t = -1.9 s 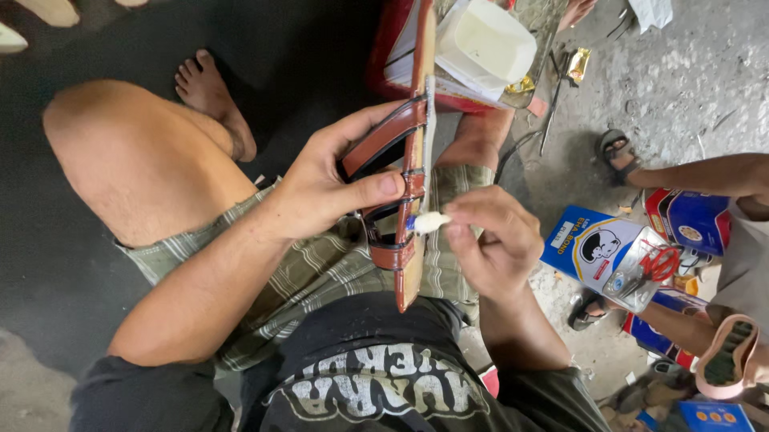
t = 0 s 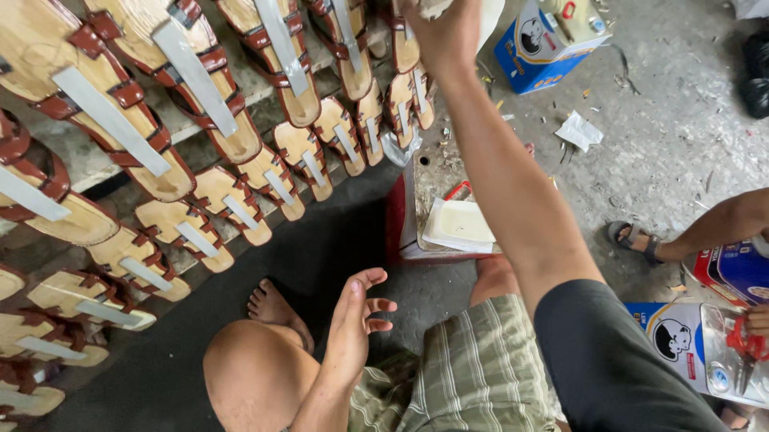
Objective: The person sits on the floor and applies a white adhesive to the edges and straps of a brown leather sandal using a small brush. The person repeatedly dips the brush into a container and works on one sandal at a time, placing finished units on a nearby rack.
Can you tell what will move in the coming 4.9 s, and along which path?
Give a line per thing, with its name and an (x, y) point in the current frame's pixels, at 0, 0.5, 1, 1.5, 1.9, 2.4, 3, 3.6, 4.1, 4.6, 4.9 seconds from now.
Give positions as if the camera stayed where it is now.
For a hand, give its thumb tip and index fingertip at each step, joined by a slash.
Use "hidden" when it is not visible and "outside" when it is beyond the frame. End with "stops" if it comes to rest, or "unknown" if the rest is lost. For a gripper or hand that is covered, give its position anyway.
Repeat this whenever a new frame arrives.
blue and white toothbrush: hidden hidden (498, 358) (500, 319) (505, 316) (512, 313) (486, 391) (478, 400) (474, 412) (479, 405) (475, 395)
brown strapped leather sandal: hidden hidden (400, 374) (405, 395) (405, 365) (411, 373) (417, 363) (426, 375) (437, 407) (437, 416) (435, 430)
left hand: (355, 283)/(380, 274) (361, 279)/(379, 269) outside/(350, 312) (388, 390)/(361, 326) (424, 402)/(378, 328) (437, 414)/(394, 369) (432, 422)/(443, 419) outside/(430, 409) outside/(422, 392) outside/(420, 374) outside/(417, 372)

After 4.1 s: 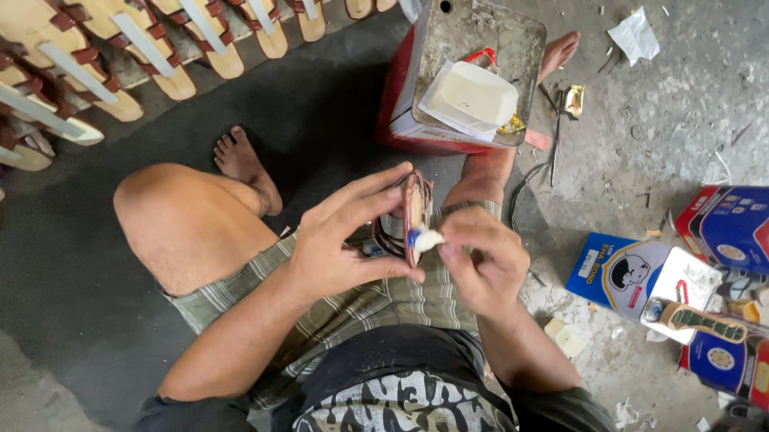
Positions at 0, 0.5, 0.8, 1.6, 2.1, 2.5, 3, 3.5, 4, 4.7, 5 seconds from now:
blue and white toothbrush: (447, 240) (454, 236) (453, 226) (443, 244) (447, 234) (444, 211) (503, 112) (497, 159) (445, 217) (456, 221) (451, 251)
brown strapped leather sandal: (411, 218) (407, 232) (402, 242) (385, 257) (382, 260) (384, 269) (372, 216) (381, 218) (397, 230) (398, 235) (391, 223)
left hand: (416, 279)/(399, 193) (408, 288)/(398, 184) (400, 282)/(396, 180) (375, 228)/(385, 162) (377, 222)/(385, 161) (356, 217)/(386, 168) (319, 170)/(377, 155) (362, 207)/(352, 130) (387, 225)/(378, 145) (391, 232)/(385, 149) (377, 222)/(369, 137)
right hand: (447, 241)/(451, 233) (454, 235)/(458, 227) (451, 228)/(457, 223) (442, 243)/(445, 237) (456, 237)/(455, 228) (446, 215)/(449, 208) (493, 112)/(492, 105) (497, 164)/(495, 154) (446, 218)/(447, 210) (460, 222)/(463, 217) (449, 241)/(451, 234)

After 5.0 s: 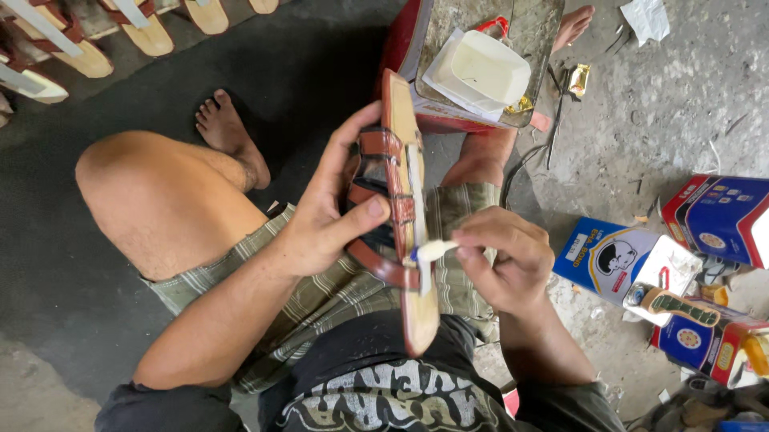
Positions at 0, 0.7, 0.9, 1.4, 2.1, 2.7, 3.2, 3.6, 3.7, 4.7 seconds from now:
blue and white toothbrush: (460, 244) (483, 252) (484, 214) (481, 190) (473, 181) (462, 197) (454, 214) (460, 206) (463, 212) (449, 237)
brown strapped leather sandal: (401, 214) (379, 165) (429, 101) (404, 119) (415, 134) (410, 135) (395, 127) stops
left hand: (389, 214)/(378, 111) (324, 176)/(309, 85) (345, 157)/(367, 145) (380, 199)/(404, 139) (399, 217)/(412, 159) (395, 216)/(412, 161) (386, 200)/(395, 140) (390, 199)/(396, 138) (389, 201)/(395, 140) (388, 194)/(387, 128)
right hand: (458, 232)/(462, 225) (441, 265)/(431, 227) (441, 227)/(438, 189) (473, 196)/(482, 181) (476, 181)/(480, 174) (456, 200)/(461, 192) (454, 215)/(456, 205) (461, 208)/(465, 202) (462, 213)/(466, 207) (448, 232)/(452, 225)

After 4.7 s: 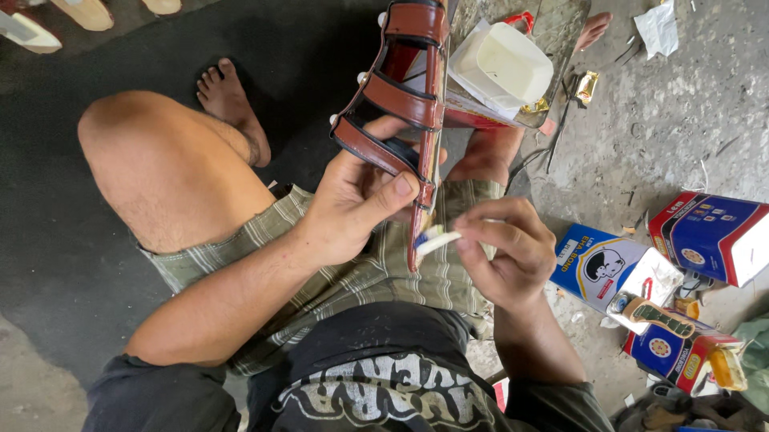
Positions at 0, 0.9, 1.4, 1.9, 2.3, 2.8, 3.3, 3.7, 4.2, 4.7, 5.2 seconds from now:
blue and white toothbrush: (460, 235) (471, 260) (534, 204) (556, 108) (540, 94) (500, 201) (479, 226) (482, 232) (490, 219) (500, 194) (490, 202)
brown strapped leather sandal: (418, 114) (402, 98) (448, 138) (443, 130) (418, 118) (451, 154) (453, 156) (452, 181) (454, 185) (437, 220) (421, 234)
left hand: (407, 184)/(412, 116) (393, 152)/(394, 95) (423, 203)/(414, 162) (427, 167)/(417, 110) (420, 153)/(406, 89) (432, 191)/(437, 188) (427, 186)/(444, 198) (436, 210)/(448, 177) (436, 219)/(455, 156) (429, 236)/(452, 146) (424, 218)/(443, 125)
right hand: (459, 230)/(466, 223) (438, 254)/(464, 235) (499, 162)/(520, 166) (546, 112)/(558, 99) (523, 88)/(519, 81) (503, 205)/(502, 187) (476, 230)/(482, 220) (480, 232)/(485, 223) (491, 219)/(498, 210) (498, 196)/(506, 187) (496, 204)/(501, 197)

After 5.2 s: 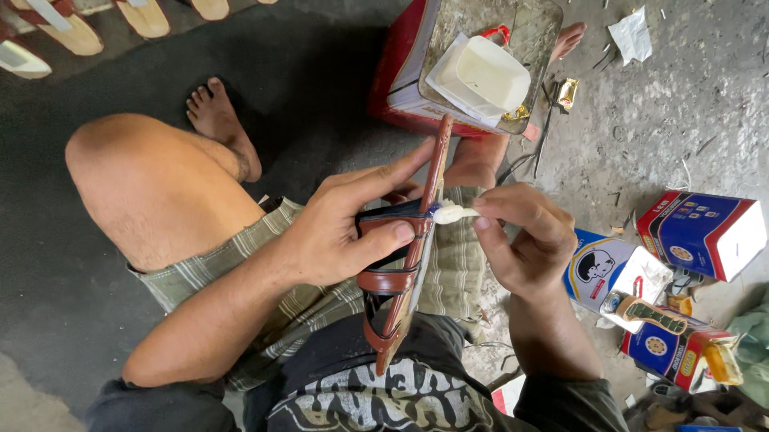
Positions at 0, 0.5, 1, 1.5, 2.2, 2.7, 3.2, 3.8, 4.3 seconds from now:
blue and white toothbrush: (476, 212) (466, 226) (469, 217) (474, 262) (534, 107) (469, 229) (471, 228) (468, 248) (473, 259)
brown strapped leather sandal: (406, 250) (404, 248) (402, 245) (405, 223) (419, 210) (417, 196) (413, 192) (414, 184) (415, 185)
left hand: (408, 234)/(422, 141) (404, 218)/(415, 136) (404, 215)/(408, 133) (398, 201)/(394, 117) (374, 175)/(413, 129) (418, 242)/(398, 108) (415, 235)/(389, 101) stops
right hand: (482, 214)/(485, 208) (470, 220)/(476, 220) (472, 216)/(479, 213) (482, 256)/(475, 245) (511, 100)/(514, 97) (473, 229)/(473, 222) (471, 235)/(476, 228) (468, 247)/(472, 239) (471, 258)/(478, 251)

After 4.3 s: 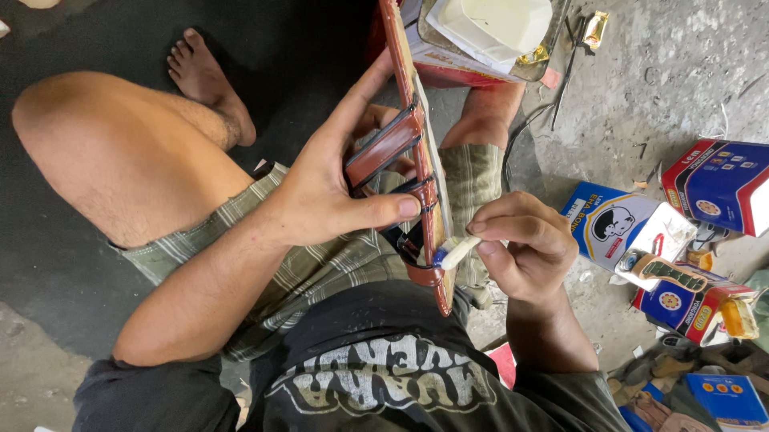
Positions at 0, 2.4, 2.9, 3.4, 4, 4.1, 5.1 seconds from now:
blue and white toothbrush: (478, 240) hidden hidden hidden (529, 98) (533, 94) (582, 45)
brown strapped leather sandal: hidden hidden hidden hidden (413, 12) (395, 90) (411, 44)
left hand: (412, 209)/(387, 63) outside outside (297, 54)/outside (373, 97)/outside (373, 42)/outside (434, 110)/outside

